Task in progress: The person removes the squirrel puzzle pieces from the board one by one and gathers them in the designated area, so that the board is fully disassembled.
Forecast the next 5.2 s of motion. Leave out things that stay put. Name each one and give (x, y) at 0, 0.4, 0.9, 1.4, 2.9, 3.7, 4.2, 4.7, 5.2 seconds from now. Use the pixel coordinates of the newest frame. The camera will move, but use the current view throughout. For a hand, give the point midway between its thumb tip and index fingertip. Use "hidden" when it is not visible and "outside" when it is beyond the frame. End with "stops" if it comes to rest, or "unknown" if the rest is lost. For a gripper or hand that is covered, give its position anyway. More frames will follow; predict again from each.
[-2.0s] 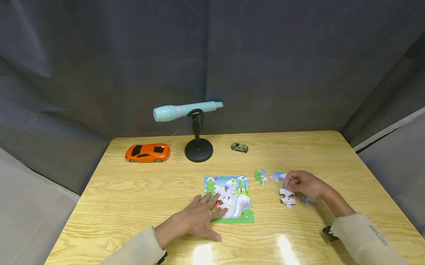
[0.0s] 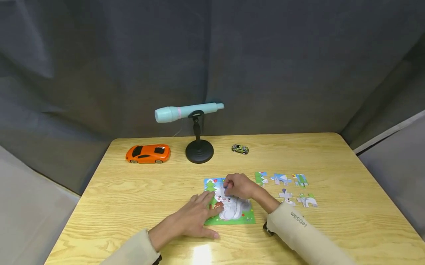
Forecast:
puzzle piece with tree and squirrel cheek: (214, 196) (215, 197) (215, 197) (215, 196) (255, 188) (267, 195) stops
right hand: (231, 189) (226, 194) (226, 195) (226, 193) (264, 179) (275, 188) (273, 187) (256, 192) (246, 203)

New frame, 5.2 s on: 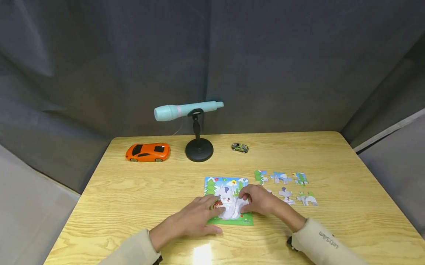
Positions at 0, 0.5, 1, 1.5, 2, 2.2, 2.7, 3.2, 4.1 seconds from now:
corner puzzle piece with tail and grass: (243, 213) (241, 213) (241, 213) (241, 212) (242, 209) (250, 207) (285, 209) (312, 218) (319, 222)
left hand: (230, 217) (233, 224) stops
right hand: (246, 202) (244, 206) (243, 207) (244, 204) (250, 198) (258, 195) (289, 195) (313, 203) (316, 207)

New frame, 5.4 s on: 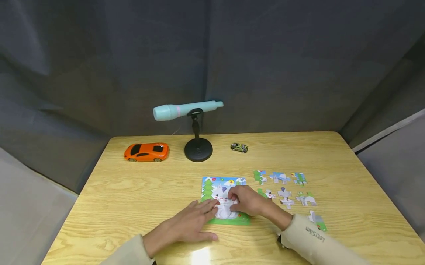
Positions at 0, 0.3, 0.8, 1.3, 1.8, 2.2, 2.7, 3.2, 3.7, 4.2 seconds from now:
white squirrel body puzzle piece: (226, 212) (225, 211) (226, 211) (225, 212) (226, 212) (228, 212) (252, 208) (277, 210) (292, 220) (296, 223)
left hand: (224, 219) (222, 221) (222, 223) (223, 229) stops
right hand: (236, 202) (233, 205) (232, 211) (232, 211) (232, 206) (237, 204) (260, 199) (283, 200) (297, 209) (298, 212)

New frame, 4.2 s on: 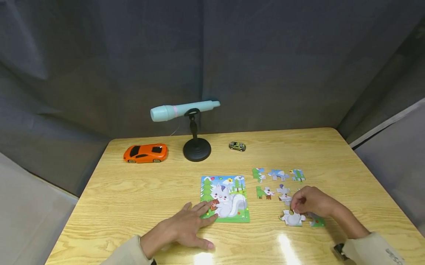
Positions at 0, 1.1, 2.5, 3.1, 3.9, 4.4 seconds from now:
corner puzzle piece with trunk and acorn: (212, 208) (212, 208) (210, 207) (212, 206) (253, 204) (268, 213)
right hand: (296, 208) (249, 198) (218, 204) (221, 194) (259, 193) (272, 202)

